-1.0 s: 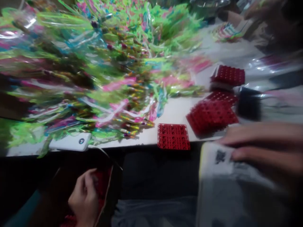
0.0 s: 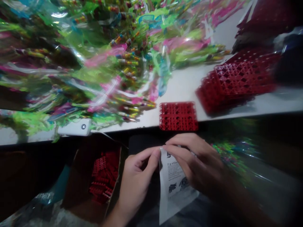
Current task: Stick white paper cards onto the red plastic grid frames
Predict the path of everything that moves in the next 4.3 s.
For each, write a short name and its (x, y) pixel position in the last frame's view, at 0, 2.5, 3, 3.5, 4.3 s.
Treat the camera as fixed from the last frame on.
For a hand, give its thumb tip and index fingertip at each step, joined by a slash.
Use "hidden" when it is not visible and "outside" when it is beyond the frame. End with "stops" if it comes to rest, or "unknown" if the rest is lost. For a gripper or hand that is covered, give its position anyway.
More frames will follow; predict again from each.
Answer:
white Toy Candy label: (178, 173) hidden hidden (181, 143) (180, 116)
yellow label backing sheet: (178, 186) (139, 142) stops

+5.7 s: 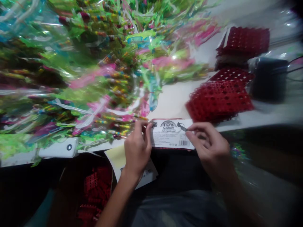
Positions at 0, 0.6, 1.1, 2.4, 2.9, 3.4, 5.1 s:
red plastic grid frame: (170, 133) (170, 133) (169, 134) hidden (184, 175) (185, 154) (180, 137)
white Toy Candy label: (172, 134) (172, 134) (171, 134) hidden (186, 179) hidden (180, 138)
left hand: (150, 127)/(149, 126) (151, 126)/(150, 128) (151, 126)/(149, 130) (98, 144)/(92, 124) (150, 154)/(154, 155) (153, 163)/(154, 143) (133, 154)/(135, 129)

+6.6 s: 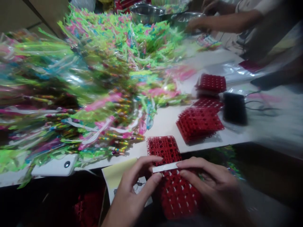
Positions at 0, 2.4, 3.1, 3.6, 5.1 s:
red plastic grid frame: (178, 191) (208, 101) stops
white Toy Candy label: (137, 188) (127, 193) (130, 214) (129, 225) (183, 205)
yellow label backing sheet: (123, 182) (121, 180) (137, 180) (135, 190) (126, 190)
left hand: (159, 172)/(161, 162) (96, 182)/(96, 183) (122, 198)/(131, 187) (121, 194)/(134, 195) (113, 192)/(106, 175)

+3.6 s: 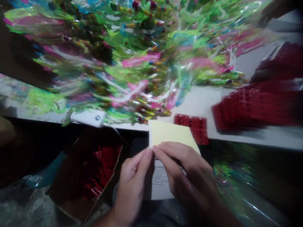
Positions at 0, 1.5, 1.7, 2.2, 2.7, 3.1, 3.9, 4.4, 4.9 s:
white Toy Candy label: (162, 177) (237, 179) (197, 172) (199, 152) (201, 139) (200, 131) (204, 137) (195, 129) (193, 126)
yellow label backing sheet: (171, 151) (147, 152) (154, 149) stops
left hand: (154, 151)/(162, 157) (136, 149)/(130, 135) (175, 167)/(177, 159) (175, 137)/(170, 138) (178, 131)/(172, 133) (180, 122)/(171, 125) (172, 128)/(168, 129) (175, 119)/(170, 126) (176, 116)/(171, 122)
right hand: (171, 164)/(154, 150) (231, 155)/(235, 149) (193, 165)/(186, 156) (217, 146)/(223, 139) (224, 140)/(229, 143) (222, 133)/(224, 134) (235, 152)/(231, 150) (212, 133)/(212, 134) (208, 130)/(208, 129)

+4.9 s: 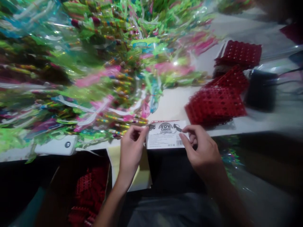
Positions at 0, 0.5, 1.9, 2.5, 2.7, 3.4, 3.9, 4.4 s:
red plastic grid frame: (166, 132) (166, 132) (166, 132) (167, 135) (171, 139) (177, 165) (177, 158) (177, 184)
white Toy Candy label: (167, 134) (167, 134) (165, 135) (167, 134) (171, 138) (175, 159) (170, 153) (176, 198)
left hand: (149, 127)/(146, 134) (149, 128)/(146, 134) (148, 128)/(146, 134) (150, 124)/(147, 135) (145, 129)/(144, 138) (157, 154)/(154, 139) (155, 153)/(150, 145) (163, 192)/(172, 186)
right hand: (182, 134)/(183, 133) (180, 135)/(182, 132) (180, 134)/(181, 133) (182, 134)/(182, 127) (190, 139)/(191, 129) (200, 153)/(207, 138) (197, 142)/(198, 131) (190, 188)/(197, 196)

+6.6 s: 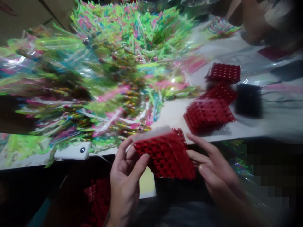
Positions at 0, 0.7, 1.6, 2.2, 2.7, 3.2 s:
red plastic grid frame: (166, 155) (177, 186) (181, 183) (180, 185) (248, 117) (222, 93)
white Toy Candy label: (152, 133) (177, 160) (176, 161) (174, 167) (256, 91) (234, 83)
left hand: (146, 152)/(137, 136) (166, 168)/(170, 156) (163, 171)/(170, 163) (161, 169)/(168, 167) unknown
right hand: (199, 161)/(187, 134) (180, 168)/(172, 157) (185, 166)/(182, 167) (184, 168)/(184, 168) (277, 94)/(275, 98) (233, 86)/(234, 85)

